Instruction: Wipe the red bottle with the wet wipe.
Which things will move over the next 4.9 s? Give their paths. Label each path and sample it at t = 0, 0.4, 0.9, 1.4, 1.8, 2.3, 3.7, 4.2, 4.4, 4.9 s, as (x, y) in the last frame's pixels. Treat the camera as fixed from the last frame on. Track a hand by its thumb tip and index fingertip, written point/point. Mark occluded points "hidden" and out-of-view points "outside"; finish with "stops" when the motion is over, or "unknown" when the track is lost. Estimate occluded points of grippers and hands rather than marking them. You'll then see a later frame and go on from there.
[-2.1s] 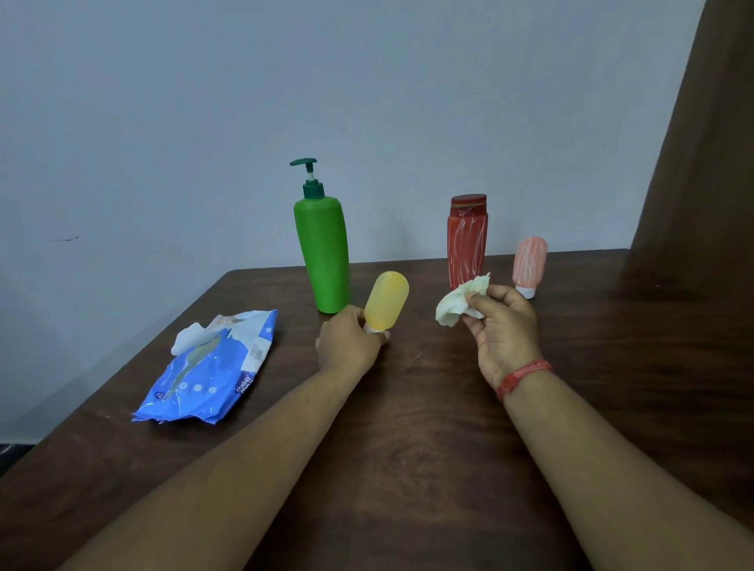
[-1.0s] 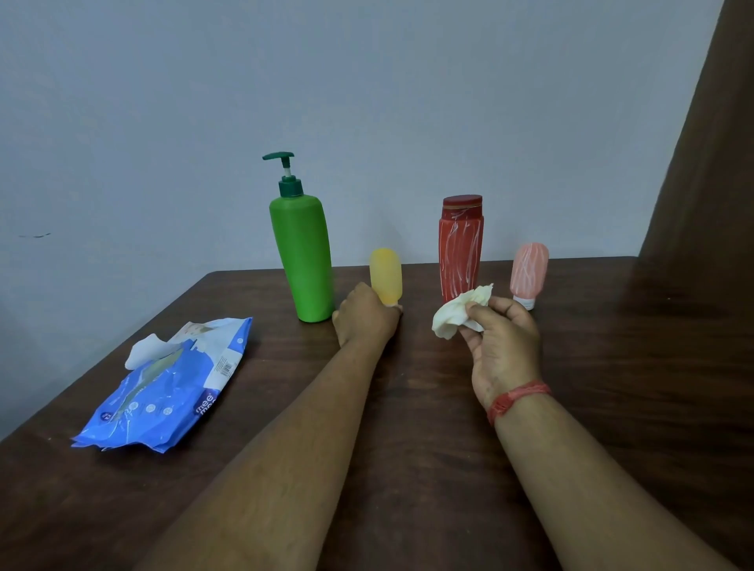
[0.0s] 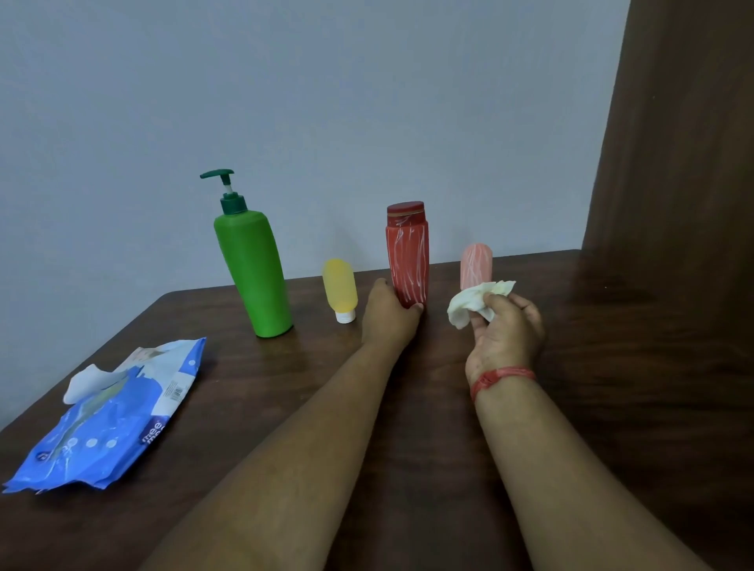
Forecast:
red bottle with dark red cap: (408, 255) (411, 262) (318, 337) (250, 336) (258, 334) (263, 342) (279, 350) (291, 358) (288, 356) (308, 365)
white wet wipe: (477, 301) (473, 298) (399, 310) (289, 382) (298, 374) (312, 367) (298, 379) (320, 382) (326, 370) (349, 351)
left hand: (420, 304)/(395, 286) (423, 310)/(404, 289) (340, 393)/(334, 358) (289, 387)/(293, 361) (294, 383)/(294, 360) (296, 393)/(300, 364) (300, 404)/(304, 377) (309, 410)/(313, 381) (303, 413)/(315, 383) (313, 425)/(324, 388)
right hand: (482, 298)/(495, 288) (478, 296)/(491, 286) (405, 306)/(409, 295) (293, 387)/(283, 374) (304, 384)/(291, 363) (313, 377)/(308, 367) (306, 388)/(303, 381) (328, 398)/(322, 385) (334, 387)/(329, 374) (353, 360)/(352, 354)

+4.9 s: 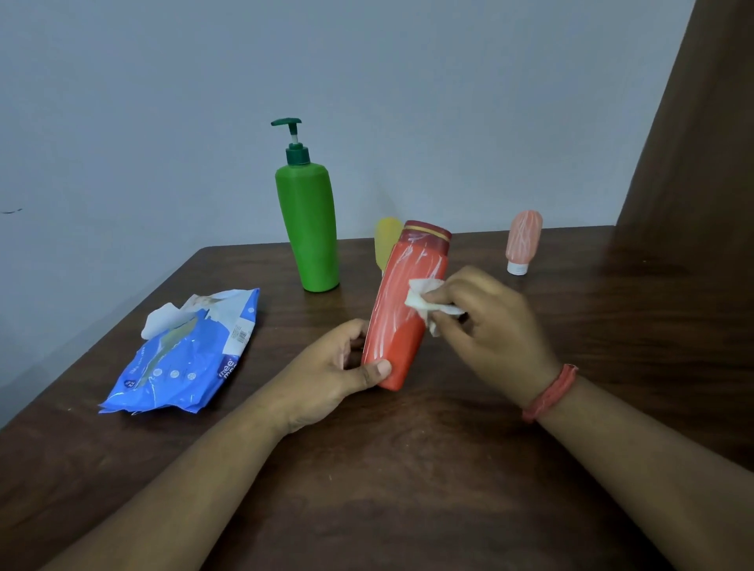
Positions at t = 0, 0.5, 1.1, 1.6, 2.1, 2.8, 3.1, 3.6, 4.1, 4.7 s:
red bottle with dark red cap: (406, 304) (413, 311) (418, 314) (427, 319) (433, 318) (413, 297) (406, 288) (397, 284) (387, 280) (385, 280)
white wet wipe: (428, 299) (437, 284) (464, 249) (463, 246) (459, 242) (431, 272) (429, 276) (401, 311) (400, 318) (392, 335)
left hand: (391, 365)/(391, 335) (399, 373)/(398, 331) (401, 379)/(399, 335) (403, 381)/(400, 335) (405, 379)/(403, 335) (401, 358)/(396, 325) (396, 354)/(391, 325) (395, 342)/(389, 322) (395, 333)/(385, 316) (388, 325)/(385, 311)
right hand: (433, 306)/(430, 302) (448, 290)/(443, 281) (472, 264)/(470, 249) (477, 259)/(471, 242) (476, 263)/(475, 242) (448, 293)/(434, 273) (445, 293)/(431, 278) (414, 329)/(403, 313) (411, 334)/(401, 317) (400, 347)/(397, 339)

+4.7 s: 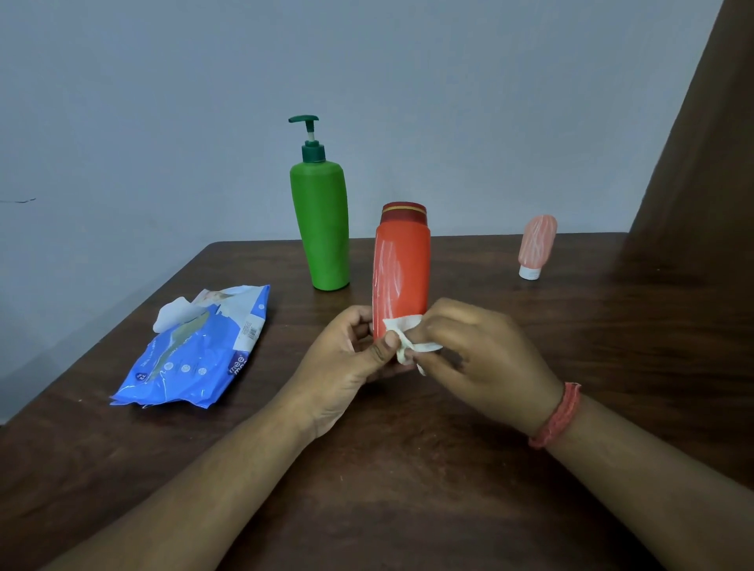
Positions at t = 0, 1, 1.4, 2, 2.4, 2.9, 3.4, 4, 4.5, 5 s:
red bottle with dark red cap: (401, 281) (414, 287) (428, 291) (434, 289) (459, 286) (477, 287) (424, 324) (436, 312) (431, 299) (433, 298)
white wet wipe: (406, 337) (416, 326) (414, 310) (416, 308) (396, 327) (404, 318) (416, 304) (451, 284) (472, 272) (483, 267)
left hand: (405, 327)/(399, 312) (419, 354)/(407, 324) (422, 357)/(409, 318) (416, 350)/(404, 315) (418, 347)/(402, 320) (416, 346)/(403, 320) (410, 342)/(395, 314) (402, 335)/(388, 314) (401, 324)/(379, 309) (396, 325)/(381, 313)
right hand: (414, 349)/(411, 340) (422, 334)/(418, 327) (437, 324)/(426, 309) (446, 320)/(419, 300) (431, 338)/(395, 317) (433, 333)/(414, 314) (442, 323)/(426, 301) (468, 303)/(457, 288) (491, 294)/(479, 270) (501, 286)/(490, 259)

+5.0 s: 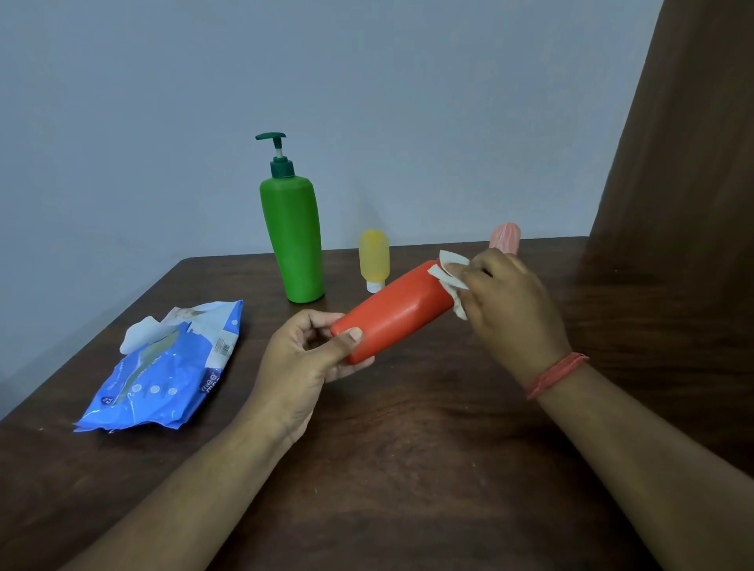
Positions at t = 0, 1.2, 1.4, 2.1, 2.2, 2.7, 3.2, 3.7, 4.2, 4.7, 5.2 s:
red bottle with dark red cap: (402, 307) (404, 315) (404, 315) (407, 315) (405, 314) (389, 307) (389, 305) (391, 310) (391, 310) (391, 301) (389, 298)
white wet wipe: (450, 274) (449, 283) (455, 281) (460, 284) (459, 282) (421, 291) (449, 276) (423, 289) (436, 281) (445, 286) (416, 296)
left hand: (366, 335)/(352, 323) (369, 339)/(345, 305) (369, 340)/(344, 308) (362, 334)/(332, 300) (360, 334)/(331, 300) (350, 322)/(324, 299) (349, 320)/(324, 303) (351, 328)/(332, 305) (351, 327)/(332, 306) (344, 324)/(330, 310) (343, 325)/(333, 310)
right hand: (467, 293)/(456, 266) (466, 294)/(450, 277) (471, 290)/(455, 276) (477, 291)/(456, 271) (477, 286)/(453, 267) (440, 308)/(424, 287) (464, 284)/(452, 271) (443, 304)/(430, 287) (449, 293)/(440, 278) (455, 286)/(444, 272) (424, 306)/(415, 293)

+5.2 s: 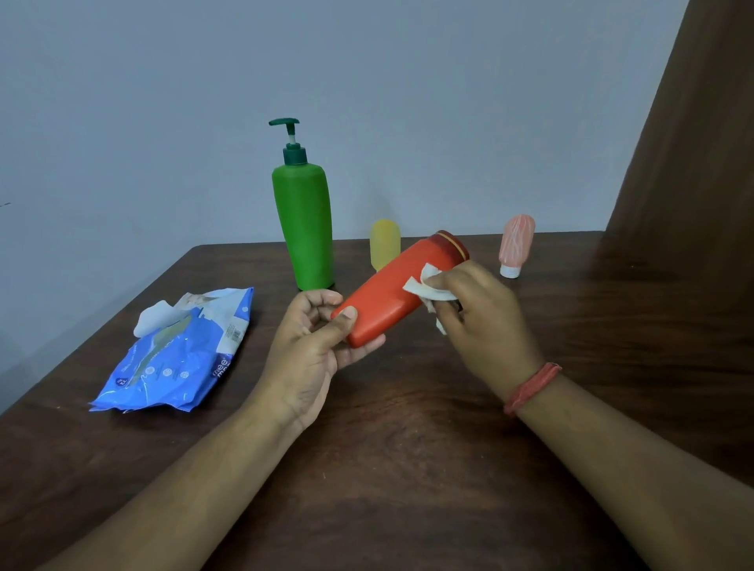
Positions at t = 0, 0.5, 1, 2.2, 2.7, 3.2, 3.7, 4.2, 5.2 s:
red bottle with dark red cap: (401, 288) (403, 271) (386, 265) (423, 286) (396, 275) (372, 278) (360, 278) (339, 280) (371, 278)
white wet wipe: (428, 287) (387, 311) (376, 330) (480, 257) (428, 298) (389, 305) (355, 335) (381, 320) (392, 313)
left hand: (354, 314)/(344, 299) (365, 326)/(356, 300) (360, 318)/(355, 296) (396, 354)/(383, 310) (388, 345)/(376, 310) (383, 321)/(403, 314) (327, 294)/(382, 299) (335, 292)/(358, 295) (359, 306)/(381, 300)
right hand: (436, 297)/(427, 284) (411, 324)/(391, 300) (400, 338)/(381, 319) (475, 254)/(475, 254) (424, 293)/(427, 300) (391, 317)/(386, 306) (375, 346)/(361, 332) (395, 331)/(388, 316) (404, 320)/(393, 308)

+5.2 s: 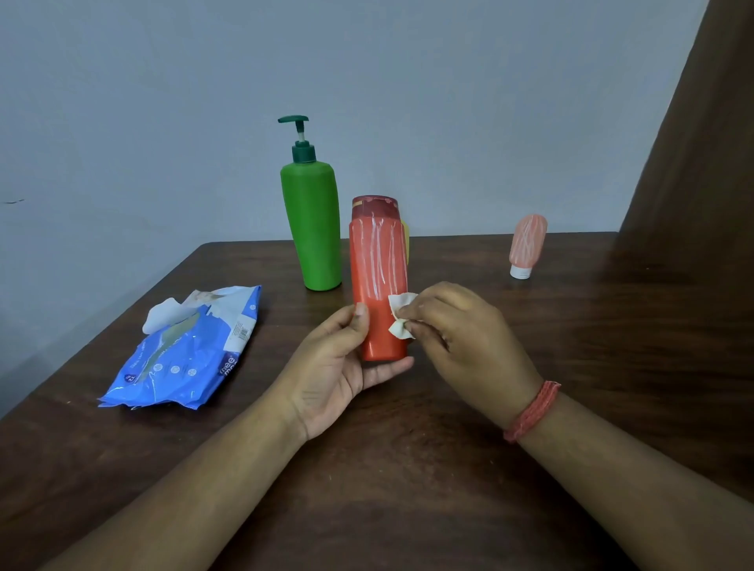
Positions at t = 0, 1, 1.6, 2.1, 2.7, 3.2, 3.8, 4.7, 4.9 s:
red bottle with dark red cap: (379, 278) (394, 286) (405, 295) (412, 302) (420, 307) (427, 311) (419, 302) (426, 307) (429, 308)
white wet wipe: (401, 314) (417, 307) (421, 309) (438, 291) (447, 280) (450, 270) (403, 326) (430, 280) (435, 276)
left hand: (366, 307)/(389, 301) (403, 352)/(392, 314) (401, 355)/(393, 322) (404, 362)/(396, 326) (408, 369)/(402, 332) (410, 372)/(405, 332) (412, 366)/(400, 332) (420, 375)/(405, 322) (423, 376)/(404, 322)
right hand: (412, 321)/(401, 310) (426, 316)/(425, 306) (429, 319)/(428, 313) (450, 305)/(442, 293) (456, 289)/(453, 281) (460, 278)/(456, 270) (415, 338)/(409, 332) (445, 292)/(441, 283) (453, 287)/(448, 278)

